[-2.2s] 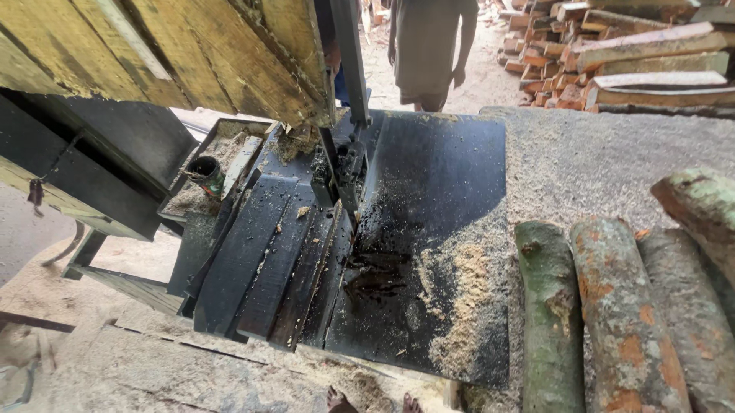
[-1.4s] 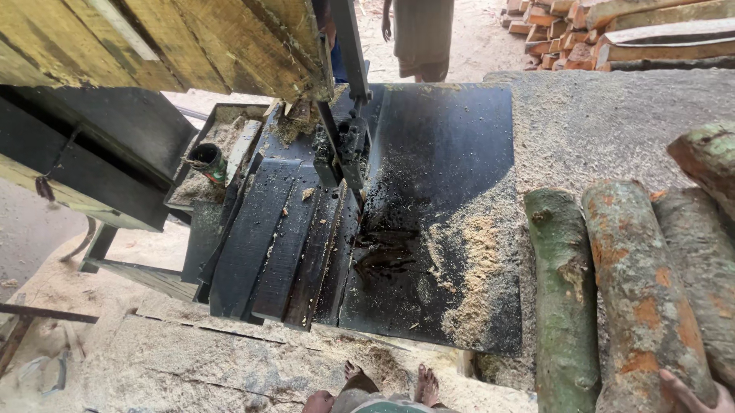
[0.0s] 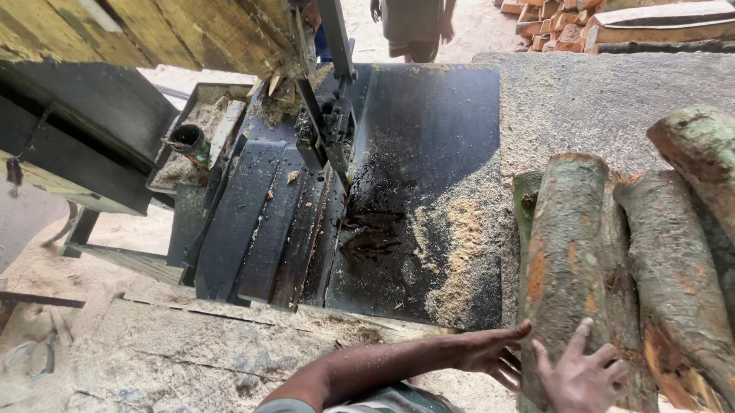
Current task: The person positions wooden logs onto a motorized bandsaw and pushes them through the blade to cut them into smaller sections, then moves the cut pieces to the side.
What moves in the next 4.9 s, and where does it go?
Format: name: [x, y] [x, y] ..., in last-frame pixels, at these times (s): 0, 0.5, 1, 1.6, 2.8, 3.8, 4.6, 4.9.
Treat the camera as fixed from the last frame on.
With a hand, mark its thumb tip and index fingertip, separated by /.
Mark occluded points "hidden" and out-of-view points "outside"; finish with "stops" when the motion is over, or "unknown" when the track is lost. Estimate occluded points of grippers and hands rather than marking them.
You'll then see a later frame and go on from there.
grey-barked log with orange patches: [567, 281] [512, 257] [440, 285] [432, 279] [426, 275] [360, 299] [333, 288] [339, 274]
left hand: [520, 324]/[531, 356] [481, 334]/[474, 353] [400, 352]/[390, 363] [415, 358]/[408, 354] [427, 360]/[420, 357] [361, 388]/[368, 374] [352, 388]/[352, 380] [361, 370]/[355, 361]
right hand: [542, 345]/[601, 321] [494, 337]/[540, 337] [409, 354]/[436, 334] [430, 351]/[458, 336] [435, 348]/[456, 331] [388, 378]/[417, 366] [363, 366]/[392, 348] [367, 347]/[395, 331]

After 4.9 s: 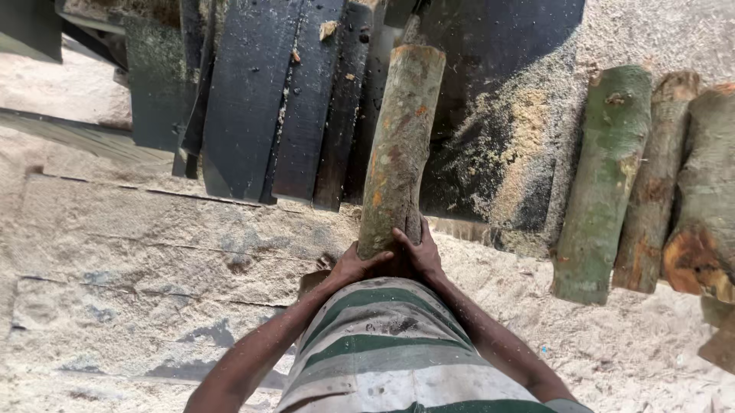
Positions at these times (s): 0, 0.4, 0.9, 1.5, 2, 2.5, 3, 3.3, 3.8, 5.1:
grey-barked log with orange patches: [400, 155] [403, 103] [415, 54] [406, 7] [398, 19] [384, 77] [401, 48] outside outside [314, 233]
left hand: [388, 254]/[366, 241] [394, 216]/[367, 207] [402, 162]/[387, 160] [395, 91]/[367, 110] [404, 100]/[367, 109] [396, 125]/[366, 120] [373, 251]/[367, 247] [345, 271]/[338, 264] [358, 235]/[354, 225] [368, 291]/[328, 250]
right hand: [396, 232]/[416, 212] [398, 194]/[424, 170] [406, 143]/[429, 124] [410, 70]/[425, 74] [424, 60]/[431, 75] [427, 48]/[434, 67] [436, 2]/[441, 26] [505, 52]/[506, 59] [476, 136]/[472, 141] [360, 254]/[391, 236]

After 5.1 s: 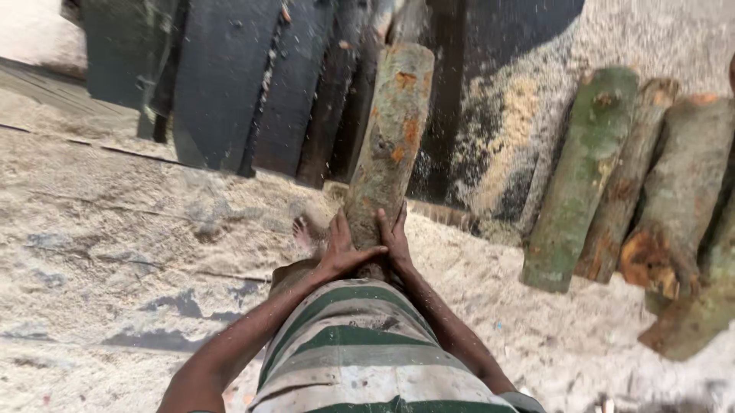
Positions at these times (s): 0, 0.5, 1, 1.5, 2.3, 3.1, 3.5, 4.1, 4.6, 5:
grey-barked log with orange patches: [388, 151] [381, 124] [375, 115] [364, 77] [372, 70] [345, 48] [345, 48] [352, 173] [316, 162] [341, 107]
narrow black wooden spacer strip: hidden hidden hidden hidden hidden [233, 195] [236, 165] stops
left hand: [382, 253]/[338, 210] [386, 201]/[354, 165] [391, 127]/[349, 112] [350, 149]/[344, 110] [310, 243]/[308, 242] [270, 255]/[234, 254] [277, 278]/[252, 279] [331, 279]/[309, 239] [301, 266]/[298, 231] [320, 205]/[315, 167]
right hand: [381, 212]/[408, 199] [393, 166]/[412, 153] [395, 106]/[416, 106] [398, 103]/[405, 100] [407, 38]/[403, 49] [276, 166]/[290, 159] [376, 158]/[368, 150] [352, 168]/[415, 147] [315, 166]/[375, 148] [329, 108]/[386, 105]

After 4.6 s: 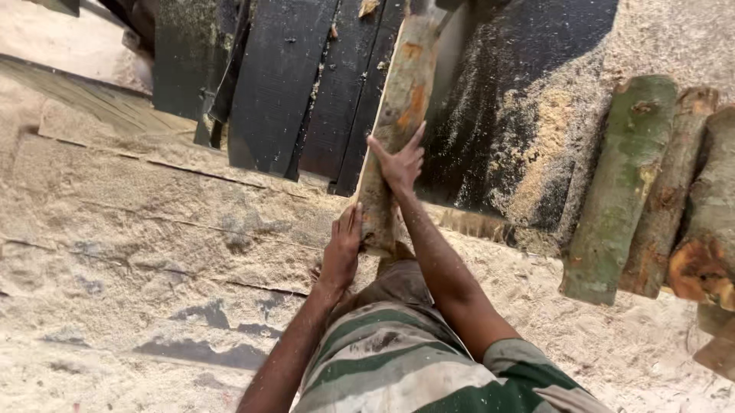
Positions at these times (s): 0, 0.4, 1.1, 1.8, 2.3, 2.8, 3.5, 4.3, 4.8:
grey-barked log with orange patches: [397, 128] [408, 79] [418, 45] outside outside outside outside outside hidden
left hand: [356, 242]/[356, 206] [373, 183]/[372, 143] [379, 112]/[385, 73] [335, 134]/[338, 118] [213, 305]/[198, 305] [158, 252]/[156, 256] [111, 180]/[122, 107] [268, 175]/[276, 165] [178, 278]/[168, 285]
right hand: [369, 143]/[428, 126] [380, 86]/[435, 84] [452, 91]/[442, 89] [358, 167]/[351, 152] outside outside [272, 125]/[293, 86] [295, 118]/[325, 69] outside

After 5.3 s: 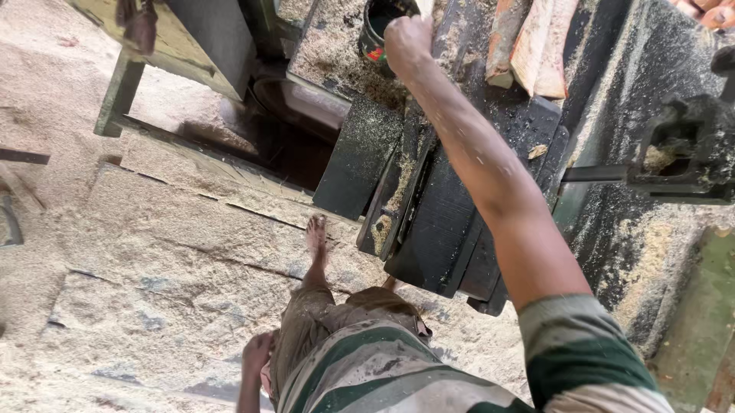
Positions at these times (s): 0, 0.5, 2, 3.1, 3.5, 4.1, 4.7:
dark long-handled oil brush: [404, 14] [412, 32] [424, 0] [440, 2] [460, 85] [681, 230] [663, 251]
left hand: [271, 326]/[270, 329] [276, 337]/[276, 341] [288, 310]/[285, 311] [280, 279]/[281, 282] [312, 311]/[308, 312] [306, 283]/[301, 284] [317, 303]/[311, 297]
right hand: [390, 21]/[391, 34] [427, 41]/[424, 49] [429, 33]/[422, 20] [432, 27]/[421, 26] [467, 120]/[446, 129] [658, 255]/[665, 246] [650, 280]/[641, 265]

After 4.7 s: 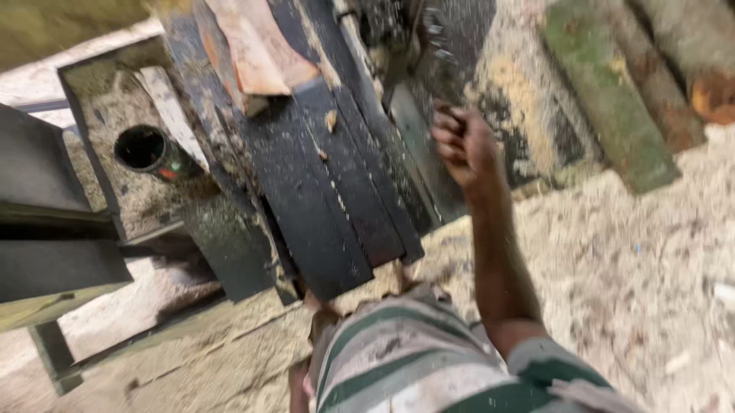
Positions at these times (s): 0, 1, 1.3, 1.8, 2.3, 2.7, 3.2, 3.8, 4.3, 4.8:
dark long-handled oil brush: [439, 80] [436, 119] [435, 120] [449, 219] [294, 180] [166, 146] [215, 182] [282, 224] [249, 225] [224, 232]
left hand: [317, 345]/[314, 343] [302, 344]/[303, 346] [316, 355]/[310, 359] [296, 339]/[293, 341] [270, 356]/[272, 362] [288, 405]/[294, 409] [148, 181]/[132, 177] [180, 134]/[154, 129] [128, 201]/[133, 203] [143, 224]/[139, 223]
right hand: [458, 109]/[440, 106] [442, 134]/[439, 147] [438, 131]/[441, 148] [460, 236]/[465, 257] [314, 197]/[318, 214] [172, 139]/[165, 155] [240, 194]/[237, 211] [296, 243]/[292, 258] [268, 243]/[266, 257] [248, 251]/[245, 265]

